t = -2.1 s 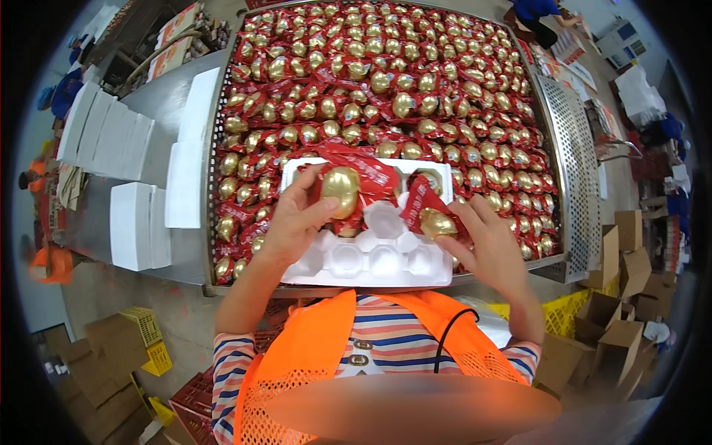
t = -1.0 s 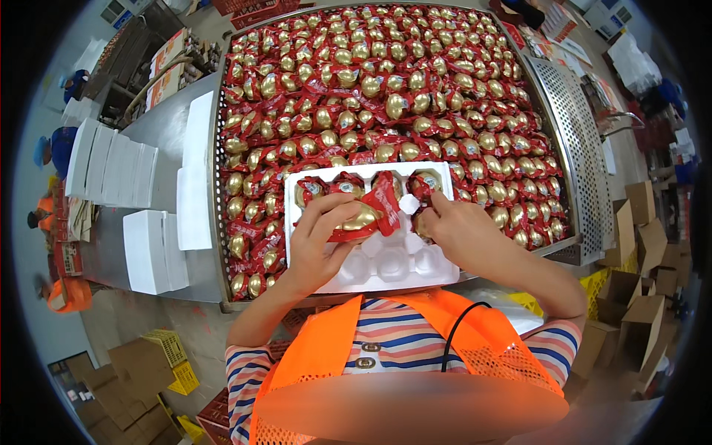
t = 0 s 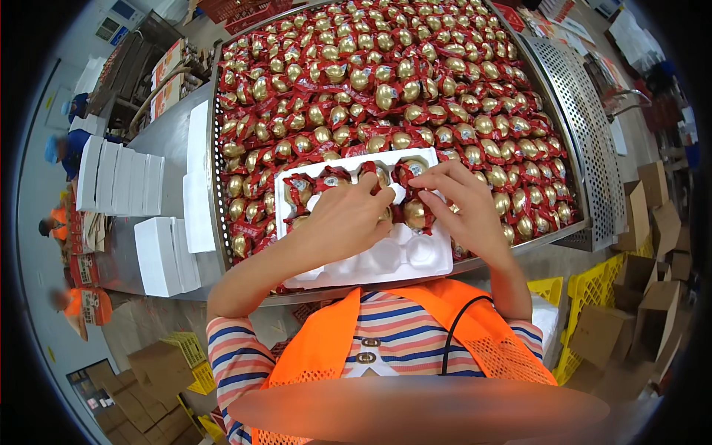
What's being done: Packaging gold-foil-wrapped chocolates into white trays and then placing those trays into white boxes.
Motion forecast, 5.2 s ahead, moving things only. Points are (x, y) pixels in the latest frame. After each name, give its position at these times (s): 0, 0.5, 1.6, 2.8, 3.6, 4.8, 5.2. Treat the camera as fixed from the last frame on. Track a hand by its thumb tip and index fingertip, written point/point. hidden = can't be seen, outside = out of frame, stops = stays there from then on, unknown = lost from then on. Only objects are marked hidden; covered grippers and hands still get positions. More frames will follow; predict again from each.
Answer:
gold egg in red wrapper: hidden hidden (440, 122) (429, 255) (423, 251) (424, 249) (414, 251)
gold egg in red wrapper: hidden hidden (356, 80) (379, 80) (330, 225) (304, 262) (313, 259)
left hand: (389, 226)/(381, 204) (373, 240)/(382, 216) (346, 96)/(344, 70) (363, 87)/(372, 66) (330, 255)/(319, 205) (299, 284)/(285, 243) (315, 278)/(308, 242)
right hand: (426, 196)/(419, 184) (434, 158)/(429, 149) (437, 149)/(462, 112) (431, 268)/(436, 242) (432, 270)/(422, 253) (437, 256)/(419, 247) (424, 269)/(414, 249)

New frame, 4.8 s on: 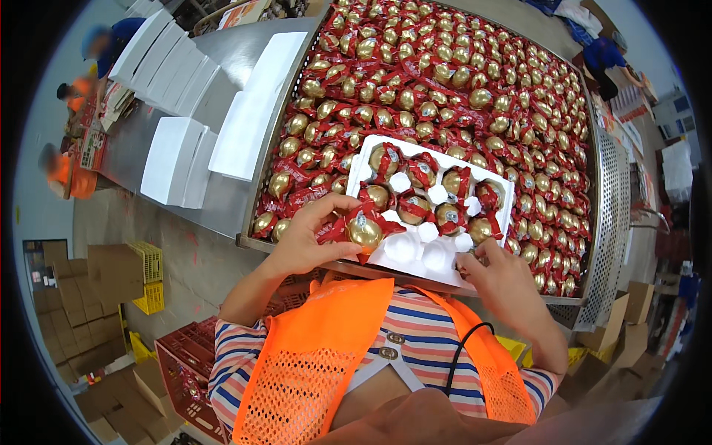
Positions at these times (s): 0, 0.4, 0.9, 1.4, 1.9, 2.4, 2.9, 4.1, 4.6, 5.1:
gold egg in red wrapper: hidden hidden hidden (504, 145) (530, 174) (480, 204) (452, 251) (438, 256) stops
gold egg in red wrapper: hidden hidden hidden hidden hidden hidden hidden (329, 76) (329, 103) (382, 201)
left hand: (355, 250)/(357, 203) (363, 249)/(376, 212) (349, 247)/(376, 227) (359, 253)/(394, 225) (377, 243)/(401, 205) (451, 194)/(448, 191) (344, 92)/(344, 90) (319, 74)/(324, 69) (307, 109)/(314, 88) (354, 202)/(372, 167)
right hand: (480, 275)/(470, 261) (469, 282)/(469, 261) (512, 160)/(512, 146) (497, 141)/(505, 144) (554, 173)/(532, 156) (468, 227)/(501, 176) (459, 277)/(453, 242) (447, 275)/(443, 256) (452, 280)/(453, 240) (448, 273)/(445, 256)

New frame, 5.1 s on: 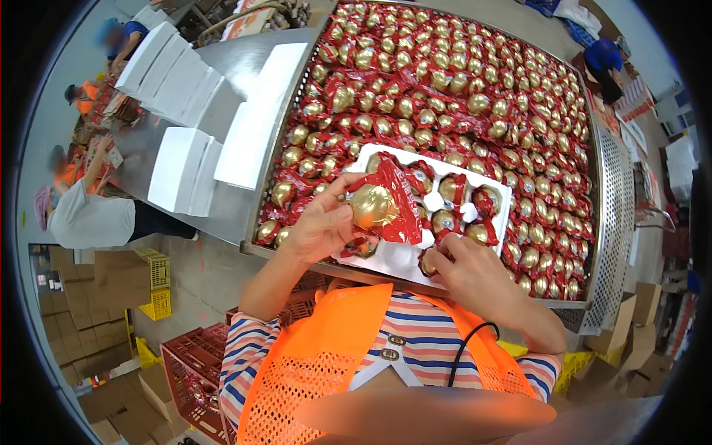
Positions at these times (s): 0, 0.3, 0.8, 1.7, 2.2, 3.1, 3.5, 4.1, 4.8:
gold egg in red wrapper: (375, 207) (371, 215) (396, 246) stops
left hand: (346, 208)/(365, 174) (355, 236)/(364, 181) (379, 252)/(382, 235) (386, 263)/(411, 237) (352, 231)/(350, 192) (358, 256)/(363, 233) (371, 197)/(361, 173) (349, 198)/(346, 175) (350, 197)/(348, 174)
right hand: (443, 276)/(439, 259) (440, 280)/(437, 252) (435, 268)/(433, 266) (446, 245)/(441, 232) (401, 268)/(396, 238) (403, 261)/(395, 242) (385, 176)/(383, 162) (442, 139)/(440, 126) (487, 244)/(480, 233)

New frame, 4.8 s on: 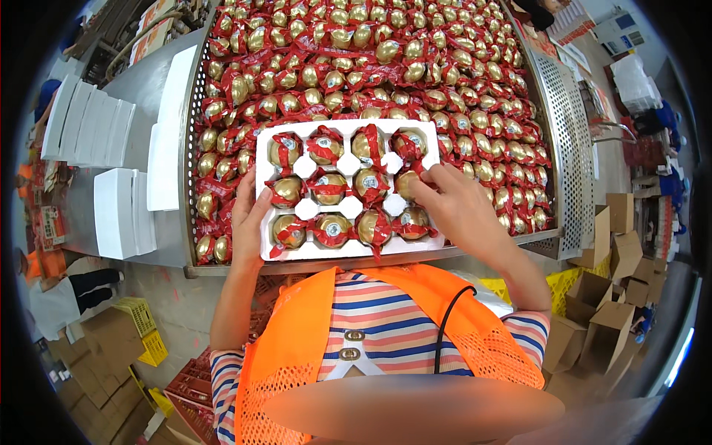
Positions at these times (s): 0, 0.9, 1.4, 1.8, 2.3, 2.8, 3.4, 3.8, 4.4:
gold egg in red wrapper: (370, 185) (370, 185) (370, 185) (370, 185) (370, 185) (370, 185) (370, 185) (351, 212) (257, 270)
gold egg in red wrapper: (409, 185) (411, 185) (411, 185) (411, 185) (411, 185) (411, 185) (411, 185) (404, 208) (274, 244)
gold egg in red wrapper: (413, 224) hidden hidden (405, 227) (409, 226) (412, 226) (412, 226) (402, 241) (308, 261)
gold egg in red wrapper: (288, 231) (288, 231) (288, 231) (288, 231) (289, 229) (289, 232) (289, 232) (269, 269) (259, 335)
gold egg in red wrapper: (374, 227) (370, 230) (371, 229) (371, 229) (371, 229) (371, 229) (371, 229) (360, 255) (291, 291)
gold egg in red wrapper: (332, 230) (332, 230) (332, 230) (332, 230) (332, 229) (331, 233) (331, 233) (317, 263) (274, 316)
white foam egg tray: (349, 189) (350, 187) (350, 188) (347, 189) (347, 189) (347, 189) (350, 186) (319, 212) (248, 279)
left hand: (268, 191)/(262, 167) (273, 190)/(264, 165) (269, 190)/(264, 169) (266, 207)/(243, 174) (332, 245)/(341, 232) (248, 179)/(256, 168) (262, 179)/(270, 172) (227, 232)/(213, 199) (211, 332)/(206, 308)
right hand: (426, 200)/(415, 190) (382, 248)/(371, 227) (397, 237)/(390, 219) (413, 239)/(409, 217) (423, 237)/(411, 219) (428, 145)/(430, 118) (453, 153)/(443, 134) (441, 173)/(434, 140) (353, 150)/(339, 119)

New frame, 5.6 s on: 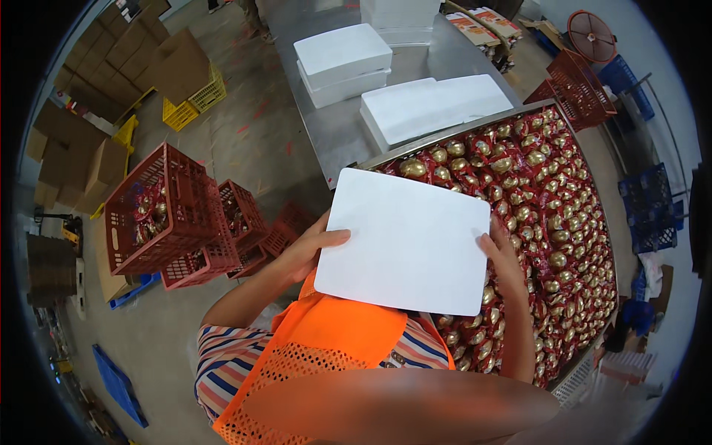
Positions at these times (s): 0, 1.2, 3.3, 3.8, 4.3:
white foam lid: (405, 241) (402, 55) hidden hidden hidden
white foam box: hidden hidden hidden (307, 409) (293, 384)
left hand: (350, 236)/(354, 206) (339, 72)/(304, 49) (456, 111)/(460, 83) (416, 431)/outside (320, 387)/(331, 383)
right hand: (477, 239)/(496, 219) (474, 56)/(465, 58) (526, 396)/(535, 393) (338, 397)/(338, 398) (276, 375)/(262, 366)

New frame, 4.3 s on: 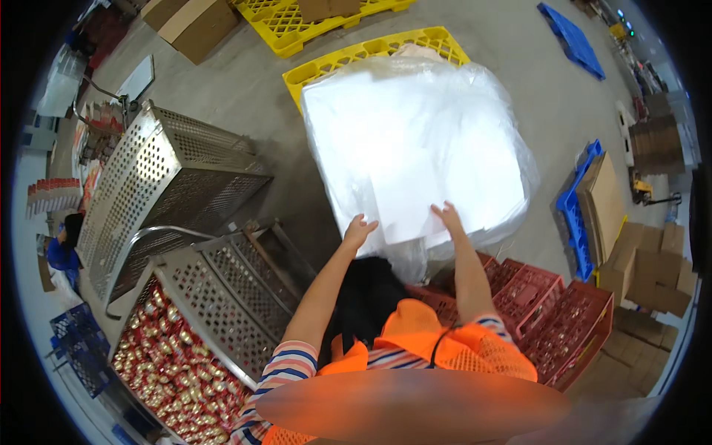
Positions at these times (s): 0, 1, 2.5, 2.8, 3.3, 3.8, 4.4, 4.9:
white foam box: (407, 200) (207, 238) outside stops
gold egg in red wrapper: hidden hidden hidden hidden (212, 426) outside outside outside
gold egg in red wrapper: hidden hidden hidden hidden hidden (214, 441) outside outside
left hand: (377, 222)/(362, 215) (245, 318)/(192, 311) outside outside (229, 440)/(221, 438) (218, 425)/(212, 437) outside outside
right hand: (430, 207)/(444, 201) (283, 181)/(265, 171) (188, 412)/(190, 414) (194, 420)/(192, 418) (217, 420)/(209, 430) outside outside outside

